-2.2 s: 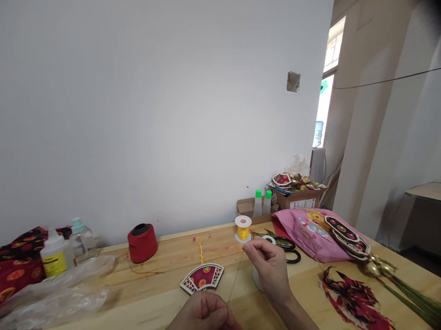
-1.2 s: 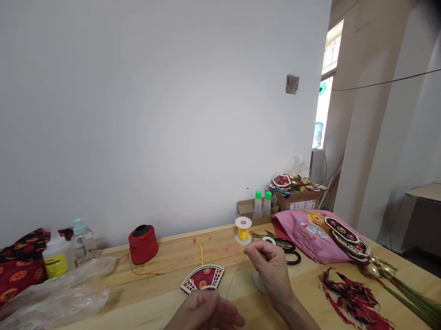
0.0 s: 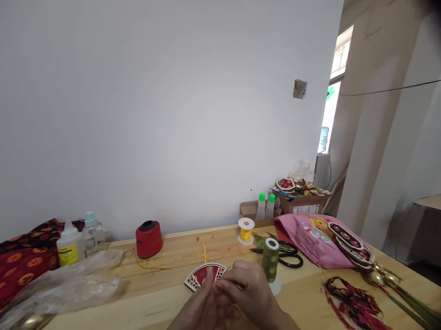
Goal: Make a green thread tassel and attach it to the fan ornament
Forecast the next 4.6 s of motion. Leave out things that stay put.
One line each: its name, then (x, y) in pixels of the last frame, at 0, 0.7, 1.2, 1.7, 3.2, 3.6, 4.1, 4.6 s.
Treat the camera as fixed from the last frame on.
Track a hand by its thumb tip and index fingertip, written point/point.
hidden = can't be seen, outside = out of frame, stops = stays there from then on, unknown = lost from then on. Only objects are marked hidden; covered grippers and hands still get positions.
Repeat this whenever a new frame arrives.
green thread strand: (214, 293) (215, 283) (211, 300) (193, 296) (197, 287) (204, 294) (202, 298) (197, 298)
right hand: (219, 279)/(217, 285) (225, 268)/(224, 276) (224, 276)/(220, 286) (211, 321)/(214, 326) (226, 278)/(223, 287) (211, 293)/(212, 289) (211, 289)/(208, 295) (203, 311)/(203, 312)

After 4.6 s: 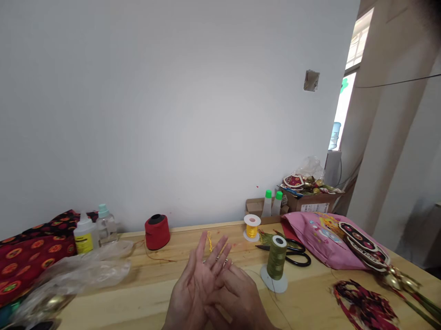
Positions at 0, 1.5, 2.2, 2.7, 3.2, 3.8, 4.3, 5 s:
green thread strand: (204, 290) (197, 276) (211, 287) (208, 293) (205, 298) (201, 289) (215, 292) (198, 295)
left hand: (192, 247)/(204, 233) (186, 245)/(209, 230) (218, 262)/(229, 264) (224, 275)/(229, 317) unknown
right hand: (210, 303)/(210, 304) (198, 295)/(181, 301) (219, 294)/(217, 299) (224, 281)/(219, 285) (212, 298)/(212, 309) (213, 306)/(216, 311) (222, 284)/(216, 289) unknown

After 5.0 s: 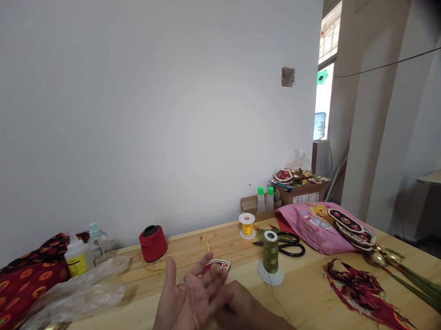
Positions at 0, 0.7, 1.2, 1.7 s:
green thread strand: (192, 301) (187, 285) (212, 307) (192, 298)
left hand: (178, 257)/(212, 257) (175, 253)/(199, 244) (217, 271)/(244, 313) (173, 257)/(202, 249)

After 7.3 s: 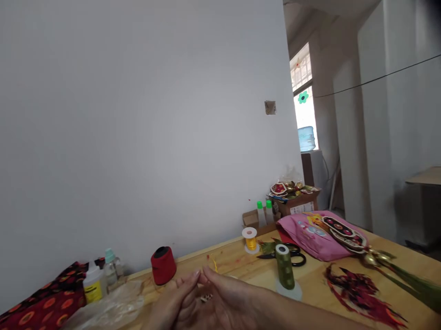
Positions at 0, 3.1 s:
left hand: (201, 269)/(204, 286) (173, 279)/(196, 265)
right hand: (205, 262)/(183, 316) outside

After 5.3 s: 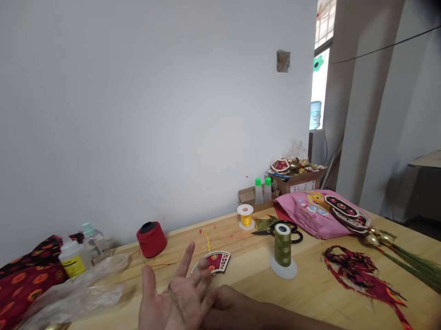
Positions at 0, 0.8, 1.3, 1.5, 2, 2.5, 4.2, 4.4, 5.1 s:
green thread strand: (177, 305) (181, 302) (173, 296) (177, 294) (205, 302) hidden (173, 299) (167, 292) (174, 295)
left hand: (156, 265)/(191, 244) (164, 267)/(195, 256) (148, 265)/(180, 244) (165, 255)/(191, 244) (210, 267)/(219, 307) (217, 275)/(241, 319) (137, 272)/(182, 238) (131, 271)/(171, 238) (141, 270)/(177, 238)
right hand: (194, 320)/outside (213, 296)/(204, 263) outside outside (208, 320)/(208, 311) outside/(217, 320) (199, 307)/(196, 317) (201, 323)/(207, 327) (194, 322)/(195, 311)

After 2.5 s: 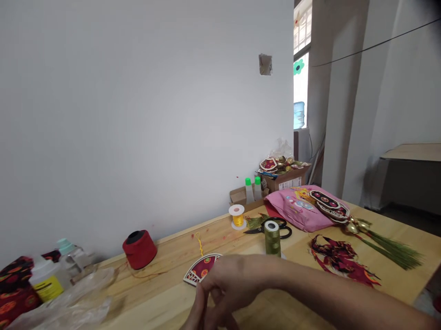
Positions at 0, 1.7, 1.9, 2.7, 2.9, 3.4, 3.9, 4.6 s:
green thread strand: hidden (163, 311) (156, 305) (164, 307) (154, 305) (194, 315) (200, 321) (147, 310)
left hand: (208, 280)/(234, 321) (120, 287)/(170, 246) (115, 287)/(160, 247) (126, 285)/(166, 247) (110, 291)/(156, 249) (193, 274)/(212, 316) (200, 284)/outside (127, 285)/(153, 270)
right hand: outside/(209, 327) (191, 316)/(188, 327) outside outside/(187, 320) outside (200, 296)/(188, 301) (194, 288)/(186, 287) outside

